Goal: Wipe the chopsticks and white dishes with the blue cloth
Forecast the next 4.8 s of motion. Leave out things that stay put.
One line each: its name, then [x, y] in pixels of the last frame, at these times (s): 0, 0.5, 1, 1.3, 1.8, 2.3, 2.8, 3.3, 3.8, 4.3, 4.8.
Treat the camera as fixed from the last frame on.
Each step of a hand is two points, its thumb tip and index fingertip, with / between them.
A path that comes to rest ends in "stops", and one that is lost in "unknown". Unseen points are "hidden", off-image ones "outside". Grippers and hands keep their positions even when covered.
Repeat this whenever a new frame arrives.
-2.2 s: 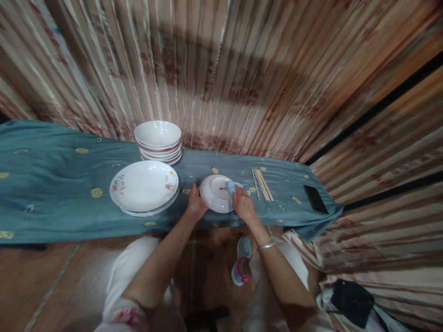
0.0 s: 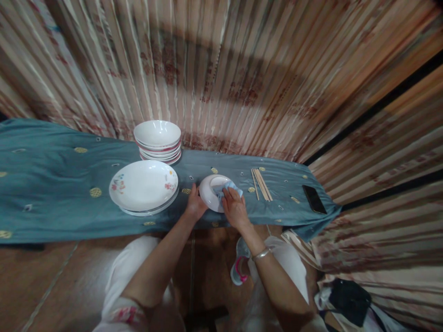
small white floral dish: [218, 193] [219, 192] [219, 193] [218, 193] [223, 186] [221, 184] [221, 193] stops
blue cloth: [228, 190] [216, 193] [216, 184] [225, 183] [229, 182] [249, 181] [245, 182] [231, 186] [220, 177] [208, 177] [201, 193]
left hand: [195, 184]/[205, 181] [197, 182]/[207, 181] [198, 182]/[210, 180] [206, 184]/[212, 182] [224, 187]/[215, 174] [221, 201]/[233, 191] [219, 213]/[230, 201] [208, 202]/[200, 190] [210, 203]/[207, 191] [209, 203]/[206, 190] [207, 206]/[205, 198]
right hand: [224, 198]/[223, 190] [216, 201]/[214, 191] [213, 191]/[212, 183] [222, 190]/[220, 184] [233, 187]/[228, 180] [251, 182]/[248, 182] [249, 182]/[243, 183] [235, 186]/[231, 181] [218, 182]/[219, 172] [206, 188]/[204, 176] [205, 197]/[197, 191]

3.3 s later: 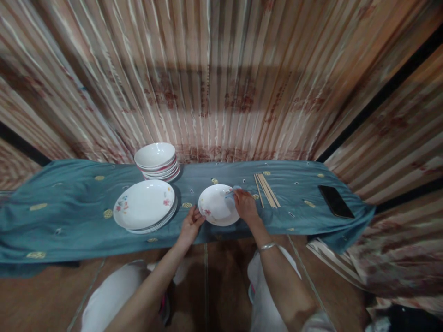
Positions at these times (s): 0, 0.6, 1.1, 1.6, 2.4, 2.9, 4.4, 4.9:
blue cloth: [231, 196] [219, 188] [206, 189] [199, 206] [224, 224] [232, 212] [206, 209] [226, 219]
left hand: [205, 215]/[199, 204] [207, 217]/[204, 204] [207, 217]/[204, 203] [205, 220]/[204, 211] [205, 214]/[204, 205] [206, 214]/[203, 202] stops
right hand: [234, 195]/[231, 190] [217, 193]/[218, 183] [205, 201]/[204, 189] [202, 211]/[195, 205] [224, 221]/[220, 225] [232, 213]/[234, 215] [208, 215]/[198, 212] [229, 223]/[222, 225]

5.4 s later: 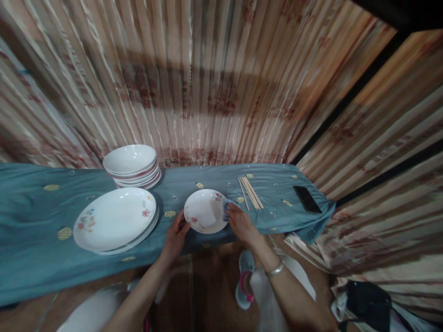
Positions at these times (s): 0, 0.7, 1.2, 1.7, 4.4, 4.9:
blue cloth: [227, 209] [219, 194] [209, 191] [191, 202] hidden hidden
right hand: [232, 218]/[224, 216] [219, 202]/[215, 195] [208, 201]/[205, 193] [192, 211]/[186, 202] unknown

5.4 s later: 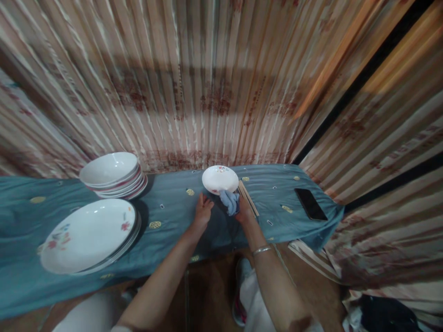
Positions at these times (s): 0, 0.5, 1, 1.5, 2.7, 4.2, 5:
larger white floral dish: [89, 235] [89, 235] [89, 235] [91, 237] [85, 241] [182, 223] [183, 222]
blue cloth: [230, 201] [200, 226] [158, 257] [129, 270] [155, 268] [197, 218] [198, 214]
left hand: [213, 202]/[204, 192] [178, 234]/[170, 217] [71, 255]/[10, 255] [78, 254]/[51, 244] [75, 269]/[20, 250] [161, 224]/[162, 215] [162, 223]/[163, 215]
right hand: [233, 191]/[226, 194] [206, 205]/[197, 216] [153, 235]/[156, 219] [118, 250]/[133, 221] [153, 241]/[148, 222] [200, 220]/[197, 213] [202, 215]/[197, 215]

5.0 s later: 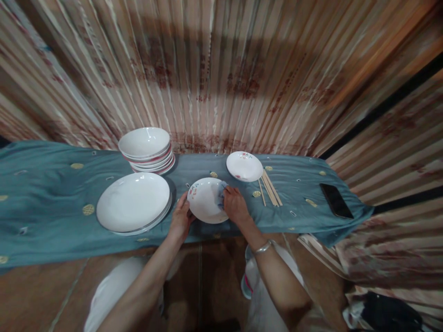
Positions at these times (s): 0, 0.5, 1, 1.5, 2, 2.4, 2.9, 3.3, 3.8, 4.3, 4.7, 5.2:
blue cloth: [222, 196] [208, 185] [193, 188] [192, 210] [216, 224] [223, 208] [222, 195] [213, 191] [199, 193] [198, 207] [211, 216] [222, 205]
left hand: [192, 199]/[190, 192] [192, 199]/[188, 192] [192, 200]/[188, 192] [184, 195]/[192, 192] [193, 200]/[191, 192] stops
right hand: [226, 197]/[221, 196] [213, 190]/[209, 178] [197, 199]/[190, 186] [196, 216]/[188, 211] [219, 225]/[210, 225] [227, 213]/[222, 216] [224, 199]/[221, 200] [215, 199]/[211, 192] [204, 204]/[194, 197] [208, 217]/[195, 218] [220, 220]/[211, 223] [228, 210]/[224, 212]

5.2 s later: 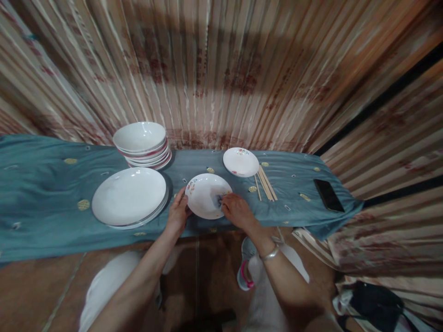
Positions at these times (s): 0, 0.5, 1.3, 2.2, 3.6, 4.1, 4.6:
blue cloth: [218, 200] [220, 185] [198, 180] [192, 209] [231, 188] stops
right hand: [224, 205]/[220, 207] [222, 196]/[218, 183] [203, 191]/[195, 179] [198, 218]/[188, 210] [239, 195]/[229, 189] stops

